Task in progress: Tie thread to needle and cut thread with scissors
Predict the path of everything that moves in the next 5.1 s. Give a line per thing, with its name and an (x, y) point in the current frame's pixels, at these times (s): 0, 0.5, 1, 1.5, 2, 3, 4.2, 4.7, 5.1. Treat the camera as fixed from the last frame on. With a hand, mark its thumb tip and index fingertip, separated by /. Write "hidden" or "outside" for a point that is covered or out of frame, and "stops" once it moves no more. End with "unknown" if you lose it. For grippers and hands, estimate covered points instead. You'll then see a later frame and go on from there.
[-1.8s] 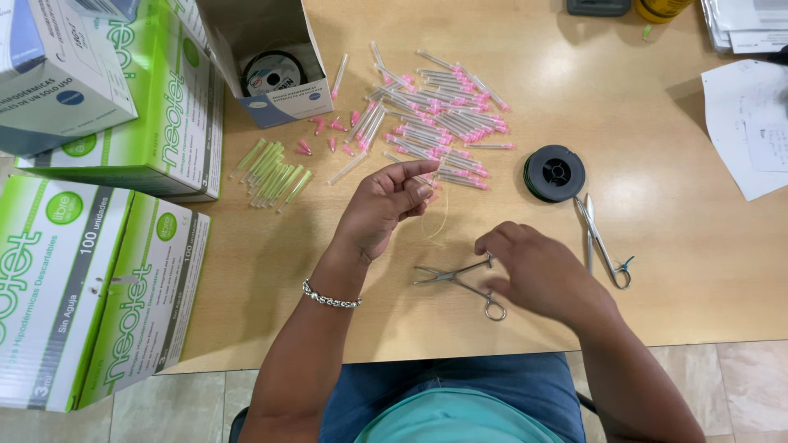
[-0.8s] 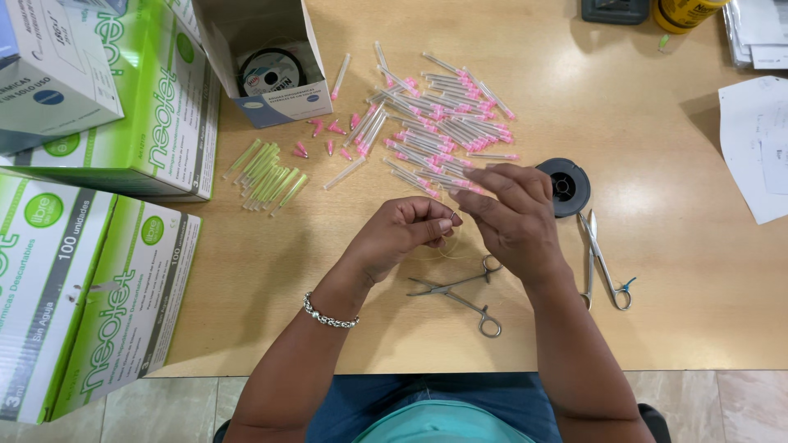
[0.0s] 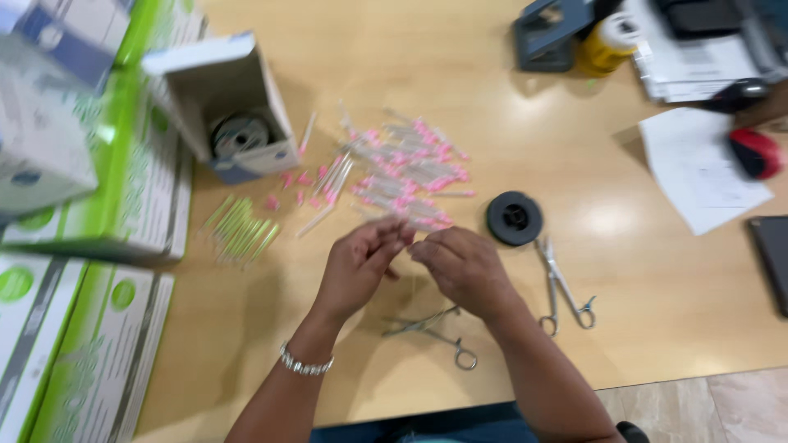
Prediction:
needle with green thread attached: (410, 249) (423, 263) (419, 250) (399, 232) (403, 233) (403, 234) (412, 234) (419, 233) (422, 231)
left hand: (401, 244)/(402, 217) (418, 279)/(430, 253) (409, 262)/(422, 241) (399, 236)/(403, 208) (401, 243)/(405, 216) (403, 246)/(409, 219) (408, 249)/(414, 236) (414, 254)/(426, 238) (416, 255)/(429, 237)
right hand: (417, 251)/(414, 251) (428, 243)/(422, 241) (430, 247)/(426, 248) (428, 252)/(418, 253) (426, 252)/(412, 254) (418, 256)/(415, 252) (421, 243)/(420, 246) (424, 241)/(433, 247) (423, 236)/(432, 241)

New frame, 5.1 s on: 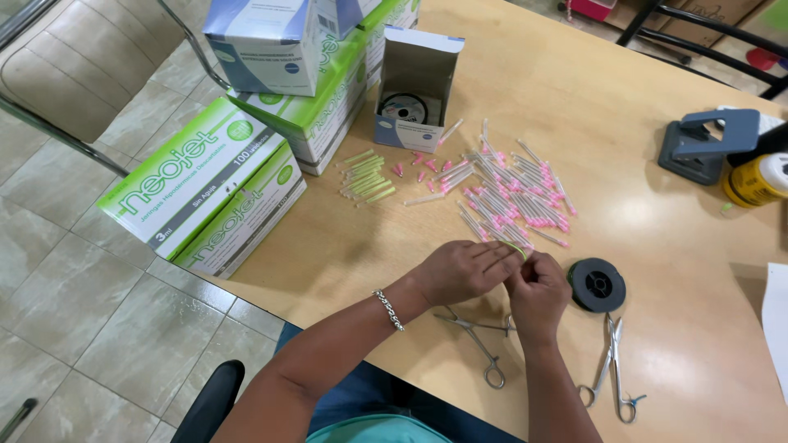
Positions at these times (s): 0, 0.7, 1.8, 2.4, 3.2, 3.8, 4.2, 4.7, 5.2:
needle with green thread attached: (517, 250) (481, 265) (483, 260) (491, 270) hidden hidden (452, 280) (462, 276) (485, 257)
small pink needle hub: hidden (484, 273) hidden hidden hidden (485, 253) stops
left hand: (506, 263)/(526, 254) (487, 290)/(488, 262) (484, 273)/(476, 238) (489, 275)/(491, 266) (470, 287)/(469, 290) (456, 283)/(453, 294) (453, 289)/(450, 281) (456, 281)/(453, 276) (469, 248)/(468, 244)
right hand: (511, 257)/(517, 265) (493, 281)/(495, 245) (496, 265)/(496, 266) (501, 267)/(499, 269) (458, 297)/(457, 271) (456, 304)/(447, 280) (458, 293)/(453, 282) (469, 279)/(466, 276) (493, 259)/(489, 258)

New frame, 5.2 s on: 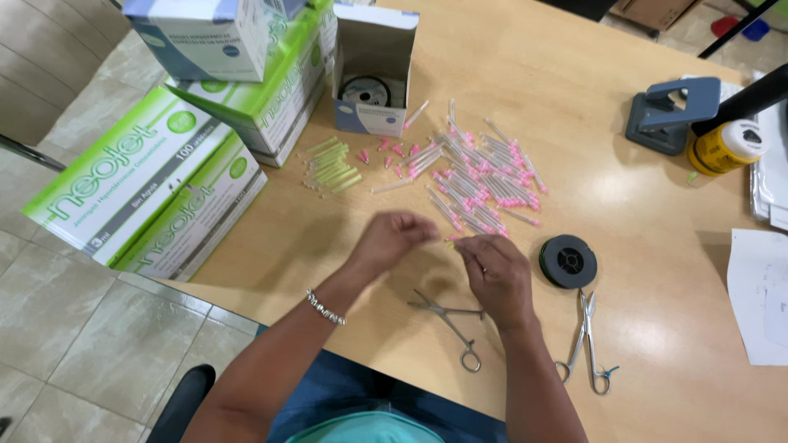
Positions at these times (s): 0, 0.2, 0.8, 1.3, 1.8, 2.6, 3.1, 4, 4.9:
needle with green thread attached: (451, 241) (468, 236) (484, 237) (474, 244) (469, 246) (464, 251) (467, 250) (462, 260) (451, 269)
clear needle cap: (390, 186) (403, 185) (437, 220) (462, 241) (462, 245) (459, 249) (463, 248) (457, 259) (450, 268)
left hand: (437, 232)/(437, 229) (399, 194)/(402, 179) (419, 224)/(431, 218) (430, 247)/(462, 237) (452, 250)/(467, 240) (458, 250)/(462, 252) (458, 249)/(468, 235) (451, 259)/(458, 255) (457, 275)/(457, 280)
right hand: (459, 243)/(455, 243) (472, 237)/(467, 234) (489, 234)/(487, 233) (482, 244)/(480, 243) (479, 245)/(476, 244) (470, 252)/(469, 254) (476, 247)/(476, 248) (456, 267)/(464, 243) (453, 283)/(453, 263)

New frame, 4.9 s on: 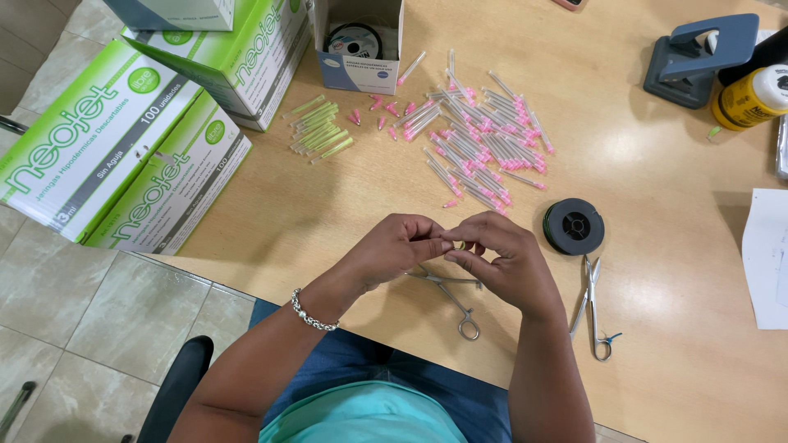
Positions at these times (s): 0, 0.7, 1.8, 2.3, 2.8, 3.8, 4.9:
needle with green thread attached: (446, 239) (446, 228) (365, 174) hidden hidden hidden hidden
clear needle cap: (442, 237) (442, 227) (365, 174) hidden hidden hidden hidden
left hand: (452, 245)/(452, 250) (446, 234)/(449, 231) (357, 181)/(358, 175) outside unknown
right hand: (447, 253)/(447, 232) (449, 235)/(452, 228) (443, 216)/(434, 208) (434, 237)/(425, 220) (433, 226)/(429, 221) (468, 210)/(461, 202) (453, 209)/(461, 189)

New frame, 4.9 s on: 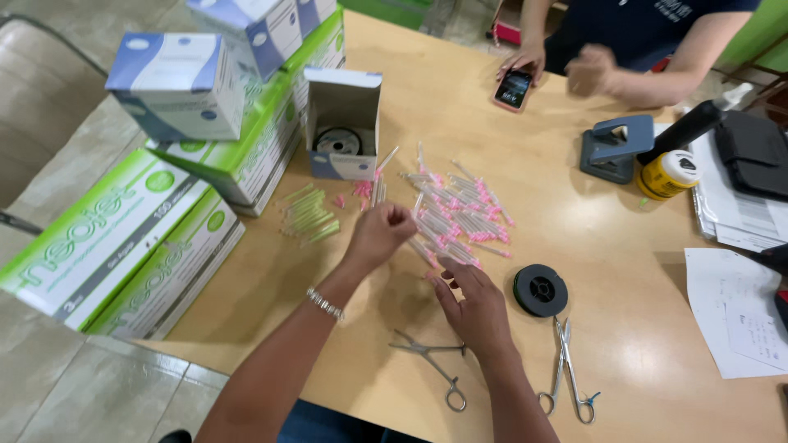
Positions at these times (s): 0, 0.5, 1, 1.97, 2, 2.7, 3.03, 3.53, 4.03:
black spool of green thread: (540, 290) (540, 290) (540, 290) (543, 284) (542, 281) (505, 298) (503, 302) (569, 310) (616, 332)
needle with pink hub: (416, 207) (435, 288) (509, 264) (446, 296) stops
clear needle cap: (417, 203) (430, 292) (403, 271) (418, 262) (408, 255) stops
left hand: (415, 225)/(409, 225) (425, 300)/(433, 295) (394, 276)/(406, 272) (414, 273)/(412, 257) (417, 274)/(417, 255) (472, 299)/(487, 289) (450, 282)/(466, 283) (378, 205)/(388, 208) (319, 129)/(323, 125)
right hand: (434, 279)/(440, 261) (442, 281)/(440, 273) (533, 262)/(526, 254) (523, 300)/(568, 259) (521, 301)/(568, 258) (472, 326)/(537, 273) (510, 314)/(538, 284) (568, 316)/(598, 307) (618, 340)/(643, 332)

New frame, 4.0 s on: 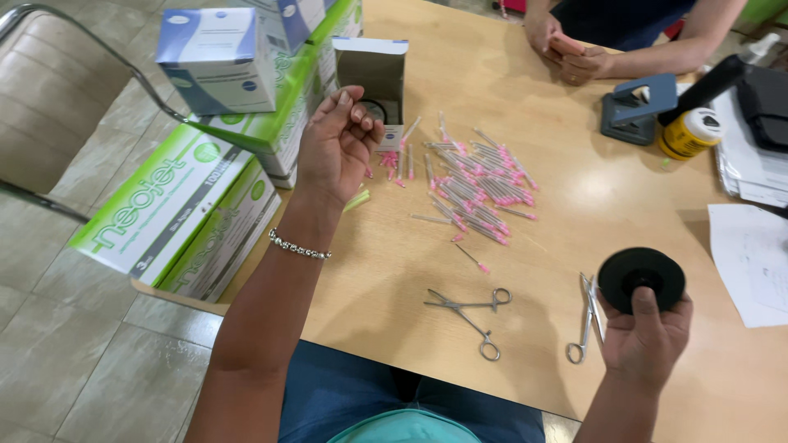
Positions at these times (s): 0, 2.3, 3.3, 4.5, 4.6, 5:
black spool of green thread: (642, 281) (667, 296) (573, 230) (559, 238) stops
steel scissors with blue tie: (590, 316) (590, 316) (590, 316) (597, 324) (600, 324) (547, 295)
length of thin green thread: (511, 229) hidden (519, 300) (505, 286) stops
right hand: (643, 290)/(666, 282) (626, 298)/(655, 295) (557, 234)/(587, 233) (586, 361)/(601, 353) (588, 365)/(598, 360) (531, 322)/(527, 332)

